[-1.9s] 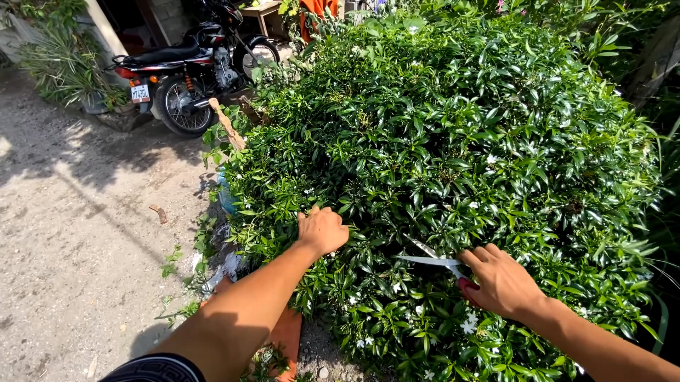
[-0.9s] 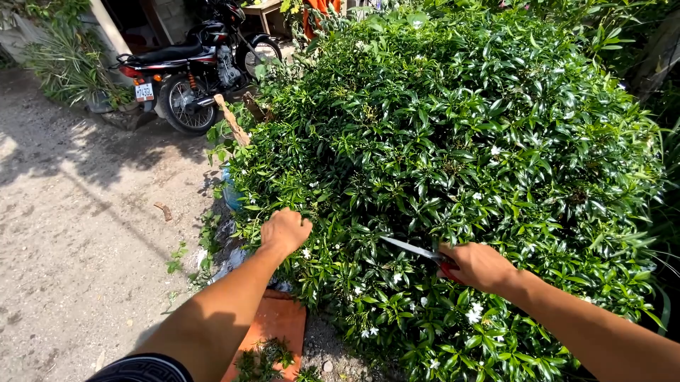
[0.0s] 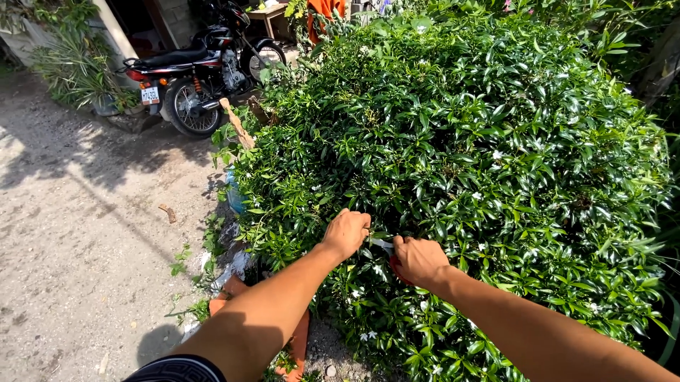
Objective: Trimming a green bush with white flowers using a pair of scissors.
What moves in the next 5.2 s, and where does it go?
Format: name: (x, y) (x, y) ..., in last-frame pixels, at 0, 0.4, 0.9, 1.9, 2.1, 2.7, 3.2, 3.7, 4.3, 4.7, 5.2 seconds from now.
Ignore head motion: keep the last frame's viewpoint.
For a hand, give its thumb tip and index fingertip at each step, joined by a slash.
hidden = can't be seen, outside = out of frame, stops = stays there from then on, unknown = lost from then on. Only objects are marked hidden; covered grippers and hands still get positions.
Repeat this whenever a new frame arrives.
red-handled scissors: (392, 248) (389, 256) (450, 277) (433, 245) (450, 259) (450, 275) (416, 247) (474, 288) (565, 274) (644, 268) (568, 231)
left hand: (365, 230)/(363, 229) (339, 225)/(334, 225) (409, 266)/(406, 274) (353, 241)/(354, 244) (342, 235)/(343, 238) (386, 237)/(386, 230) (386, 225)/(388, 223) (401, 208)/(407, 197) (454, 240)/(456, 217) (418, 211)/(423, 198) (474, 240)/(476, 236)
right hand: (396, 261)/(403, 244) (397, 263)/(401, 255) (453, 307)/(457, 279) (449, 257)/(448, 245) (461, 265)/(465, 263) (461, 299)/(456, 269) (421, 257)/(425, 249) (482, 312)/(482, 283) (584, 303)/(570, 265) (662, 300)/(643, 264) (580, 255)/(574, 228)

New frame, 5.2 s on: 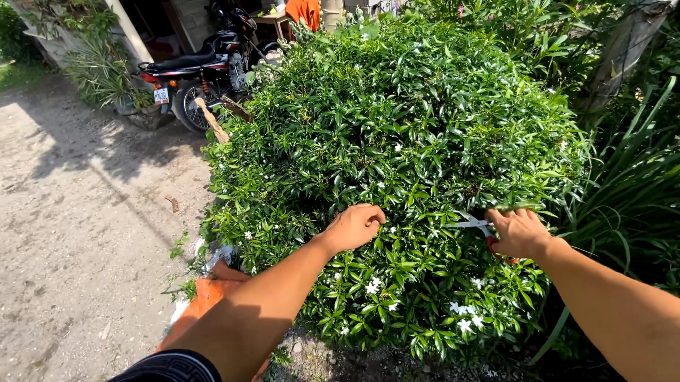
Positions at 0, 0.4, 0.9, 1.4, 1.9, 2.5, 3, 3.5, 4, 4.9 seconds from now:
red-handled scissors: (482, 224) (456, 234) (473, 225) (446, 228) (480, 212) (428, 222) (402, 234) (461, 234) (409, 238) (402, 233)
left hand: (376, 223)/(381, 221) (365, 217)/(370, 218) (361, 209)/(365, 212) (345, 198)/(350, 200) (328, 205)/(333, 207) (338, 204)/(342, 202) (350, 204)/(356, 204) (348, 241)/(343, 249) (350, 231)/(351, 239) (329, 221)/(332, 230)
right hand: (489, 246)/(490, 222) (471, 239)/(461, 228) (482, 248)/(481, 217) (463, 227)/(451, 219) (487, 232)/(488, 199) (434, 235)/(429, 213) (422, 235)/(415, 231) (473, 258)/(466, 227) (420, 241)/(417, 229) (411, 241)/(409, 226)

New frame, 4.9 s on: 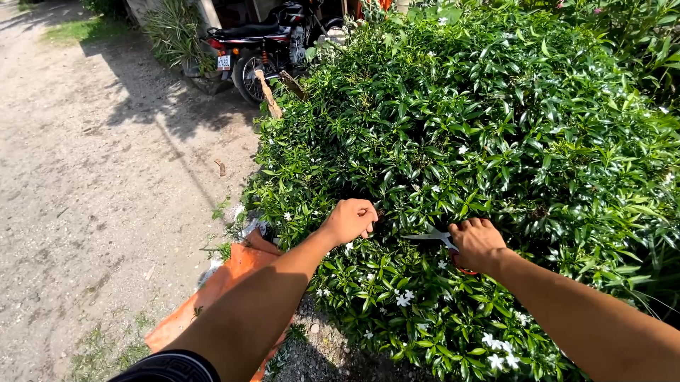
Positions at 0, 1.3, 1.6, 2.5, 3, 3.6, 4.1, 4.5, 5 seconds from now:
red-handled scissors: (445, 237) outside (434, 338) (456, 299) (438, 273) (620, 327) (579, 331) (571, 320) (558, 312)
left hand: (373, 213)/(374, 222) (405, 276)/(406, 274) (420, 285)/(419, 278) (413, 248)/(420, 244) (411, 249)/(418, 244) (403, 259)/(409, 245) (505, 298)/(499, 261) (516, 302)/(514, 295) (517, 283)/(527, 282)
right hand: (454, 246)/(454, 230) outside (432, 359)/(451, 333) (459, 309)/(466, 304) (437, 285)/(452, 276) (611, 356)/(628, 323) (572, 361)/(587, 327) (589, 345)/(583, 317) (573, 329)/(569, 307)

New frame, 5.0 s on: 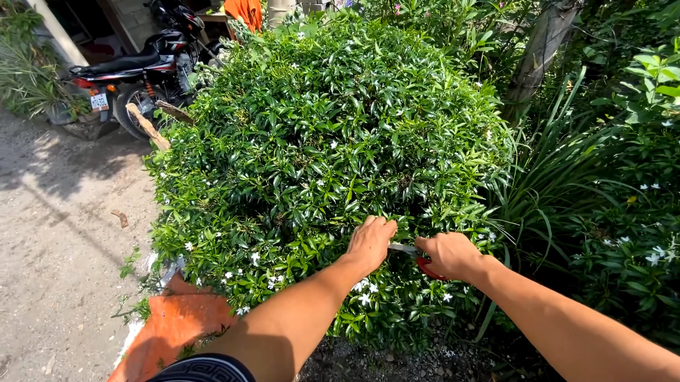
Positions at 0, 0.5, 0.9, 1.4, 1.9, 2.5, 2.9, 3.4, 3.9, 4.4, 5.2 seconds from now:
red-handled scissors: (415, 251) (445, 258) (429, 202) (442, 175) (443, 213) (444, 168) (464, 171) (450, 162) (461, 177) (427, 179) (437, 155)
left hand: (382, 238)/(389, 235) (374, 224)/(376, 225) (389, 182)/(394, 169) (400, 145)/(404, 129) (412, 146)/(413, 136) (416, 137)/(416, 117) (401, 134)/(400, 124) (402, 138)/(401, 132) (402, 133)/(400, 128) (407, 132)/(409, 127) (405, 145)/(402, 130)
right hand: (426, 261)/(423, 246) (442, 276)/(453, 263) (408, 206)/(418, 220) (427, 183)/(431, 186) (421, 219)/(446, 225) (438, 173)/(443, 179) (454, 173)/(458, 179) (434, 164)/(447, 179) (448, 179)/(458, 189) (415, 187)/(431, 184) (429, 165)/(427, 166)

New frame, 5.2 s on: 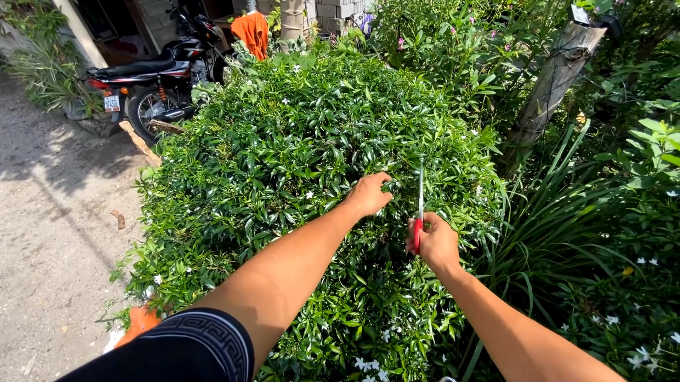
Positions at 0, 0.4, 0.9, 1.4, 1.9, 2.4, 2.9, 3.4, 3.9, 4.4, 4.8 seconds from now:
red-handled scissors: (420, 214) (441, 217) (433, 272) (419, 225) (429, 219) (431, 218) (427, 216) (431, 218) (448, 213) (437, 209) (443, 211)
left hand: (390, 196)/(388, 178) (392, 202)/(386, 194) (384, 193)/(391, 185) (395, 182)/(398, 173) (394, 176)/(396, 166) (388, 180)/(395, 169) (390, 182)/(394, 172) (384, 184)/(391, 175) (380, 179)/(383, 178) (380, 180)/(383, 180) (372, 183)/(374, 183)
right hand: (410, 225)/(408, 224) (423, 221)/(430, 227) (428, 284)/(445, 267) (412, 238)/(428, 235) (428, 230)/(435, 230) (432, 232)/(434, 230) (424, 224)/(424, 228) (426, 231)/(427, 233) (432, 221)/(453, 220) (423, 219)/(440, 218) (442, 222)/(442, 224)

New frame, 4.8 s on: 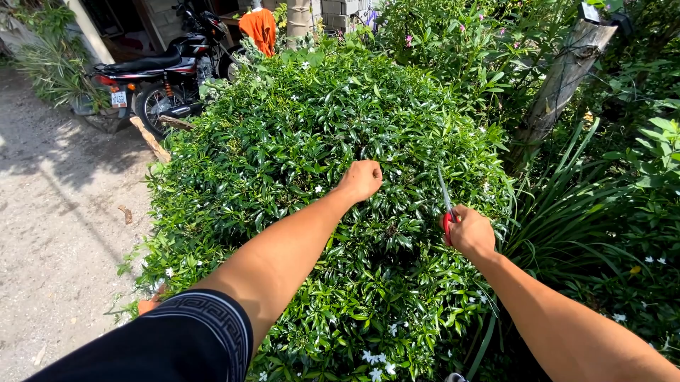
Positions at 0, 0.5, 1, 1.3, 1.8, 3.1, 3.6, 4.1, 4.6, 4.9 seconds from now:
red-handled scissors: (447, 208) (447, 200) (439, 204) (443, 200) (424, 214) (390, 163) (404, 165) (482, 203) (461, 194) (475, 177)
left hand: (376, 180)/(378, 180) (376, 192)/(372, 189) (376, 192)/(371, 189) (377, 192)/(369, 187) (360, 182)/(359, 177) (331, 177)/(322, 161) (329, 174)/(319, 159) (321, 182)/(321, 185) stops
right hand: (446, 219)/(445, 221) (430, 209)/(452, 208) (440, 215)/(441, 211) (430, 208)/(439, 219) (425, 236)/(431, 210) (381, 178)/(401, 163) (400, 177)/(408, 176) (462, 208)/(485, 215) (453, 202)/(463, 219) (465, 185)/(467, 191)

